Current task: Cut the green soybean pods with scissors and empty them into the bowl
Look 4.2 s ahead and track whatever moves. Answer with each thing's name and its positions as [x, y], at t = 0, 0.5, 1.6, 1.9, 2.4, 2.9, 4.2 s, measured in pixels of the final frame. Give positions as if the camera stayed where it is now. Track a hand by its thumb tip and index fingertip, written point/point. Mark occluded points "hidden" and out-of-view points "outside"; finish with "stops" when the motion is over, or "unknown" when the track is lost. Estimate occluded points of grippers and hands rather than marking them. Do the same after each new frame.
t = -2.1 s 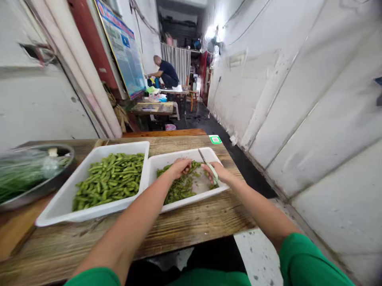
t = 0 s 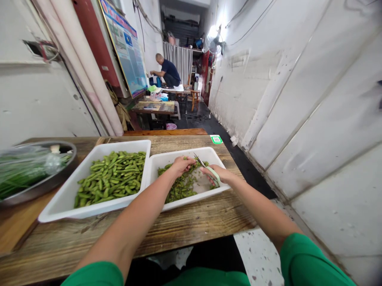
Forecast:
scissors with pale green handles: [208, 168] [217, 158] [216, 157] [210, 164] [207, 169] [206, 167] [211, 161]
left hand: [197, 161]/[193, 161] [195, 160]/[195, 160] [204, 178]/[207, 176] [197, 161]/[196, 163] [195, 161]/[191, 161] [193, 161]/[191, 159] [200, 167]/[198, 165]
right hand: [199, 171]/[206, 175] [209, 155]/[210, 161] [208, 156]/[211, 161] [202, 164]/[208, 168] [198, 173]/[206, 177] [199, 172]/[207, 174] [203, 161]/[209, 167]

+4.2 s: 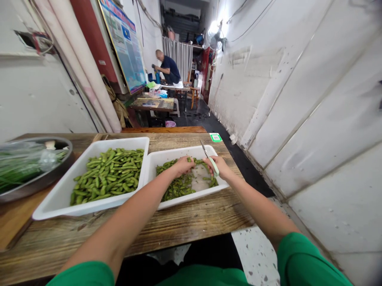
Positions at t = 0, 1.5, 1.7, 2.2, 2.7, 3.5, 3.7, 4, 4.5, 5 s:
scissors with pale green handles: [210, 159] [206, 166] [205, 166] [213, 158] [219, 153] [206, 169] [205, 167] [204, 167] [204, 171] [205, 164]
left hand: [198, 165]/[196, 163] [190, 155]/[187, 156] [190, 156]/[189, 157] [192, 157]/[192, 158] [208, 171]/[208, 172] [193, 158]/[190, 160] [192, 158]/[190, 159] [193, 160]/[191, 161] [193, 164]/[189, 164] [189, 156]/[187, 156]
right hand: [202, 159]/[208, 165] [197, 168]/[203, 172] [196, 169]/[202, 174] [205, 156]/[209, 162] [212, 151]/[212, 155] [199, 172]/[203, 172] [199, 171]/[204, 173] [198, 174]/[203, 176] [198, 177]/[205, 178] [198, 164]/[201, 171]

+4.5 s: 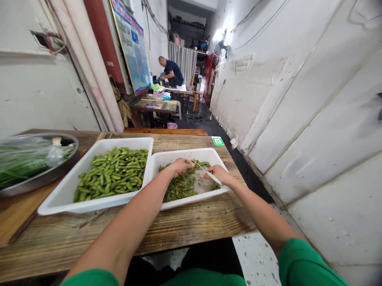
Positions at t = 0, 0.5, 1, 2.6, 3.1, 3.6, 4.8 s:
scissors with pale green handles: [208, 173] [209, 166] [210, 166] [210, 167] [225, 154] [225, 154] [208, 169]
handful of green soybean pods: [189, 162] [190, 157] [194, 157] [126, 137] hidden hidden hidden
left hand: [196, 166]/[193, 165] [193, 157]/[191, 157] [195, 159]/[192, 157] [139, 135]/[137, 135] [159, 152]/[160, 143] [215, 166]/[213, 165] [198, 163]/[193, 163]
right hand: [201, 179]/[208, 180] [202, 166]/[205, 173] [202, 166]/[205, 171] [203, 170]/[209, 175] [219, 152]/[219, 156] [218, 152]/[218, 156] [201, 173]/[206, 177]

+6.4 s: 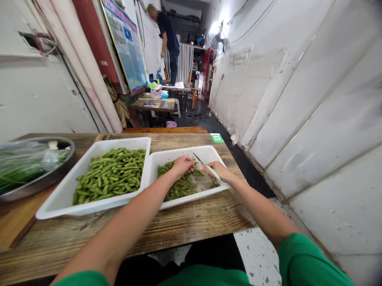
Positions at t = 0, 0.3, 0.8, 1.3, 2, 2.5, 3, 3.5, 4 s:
right hand: [199, 170]/[209, 174] [202, 162]/[209, 168] [198, 170]/[206, 174] [199, 172]/[209, 176] [200, 166]/[203, 173] [200, 168]/[207, 172] [201, 168]/[209, 171] [199, 170]/[206, 174] [198, 174]/[208, 177]

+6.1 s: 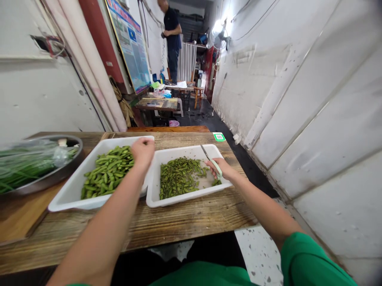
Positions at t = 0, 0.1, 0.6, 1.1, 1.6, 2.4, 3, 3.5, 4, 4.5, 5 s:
handful of green soybean pods: [146, 141] [121, 142] hidden hidden hidden hidden hidden hidden hidden hidden hidden
handful of green soybean pods: hidden hidden hidden [201, 173] [194, 158] [194, 158] [198, 166] [194, 158] [195, 160] [195, 158] [191, 161]
left hand: [151, 144]/[152, 142] [130, 145]/[129, 145] [200, 174]/[202, 175] [201, 179]/[200, 178] [199, 161]/[195, 160] [199, 160]/[196, 159] [201, 171]/[199, 168] [200, 158]/[197, 158] [198, 158]/[197, 158] [195, 155]/[194, 154] [195, 158]/[196, 160]
right hand: [203, 163]/[210, 168] [204, 163]/[210, 168] [204, 162]/[211, 167] [202, 166]/[210, 170] [201, 168]/[208, 171] [200, 171]/[208, 174] [203, 163]/[211, 168] [200, 168]/[208, 171] [201, 170]/[210, 174] [201, 165]/[205, 172] [202, 162]/[208, 167]

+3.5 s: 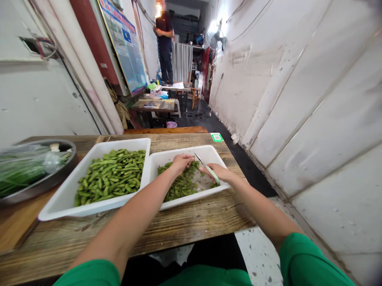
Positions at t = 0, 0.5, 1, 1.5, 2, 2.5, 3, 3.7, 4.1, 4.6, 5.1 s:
scissors with pale green handles: [207, 168] [207, 169] [207, 166] [209, 163] [209, 164] [208, 167] [208, 168] [208, 166] [213, 160] [212, 160] [209, 166]
left hand: [197, 159]/[194, 159] [196, 160]/[194, 160] [193, 156]/[191, 156] [193, 160]/[193, 161] [199, 169]/[199, 171] [197, 157]/[195, 161] [197, 162]/[195, 161] [195, 159]/[194, 157] [193, 158]/[192, 158] unknown
right hand: [198, 170]/[206, 173] [199, 172]/[208, 175] [199, 167]/[203, 174] [200, 164]/[206, 169] [200, 165]/[207, 170] [198, 168]/[207, 173] [199, 169]/[207, 174] [199, 167]/[205, 174] [204, 159]/[206, 164] [204, 161]/[206, 165] [200, 166]/[203, 171]

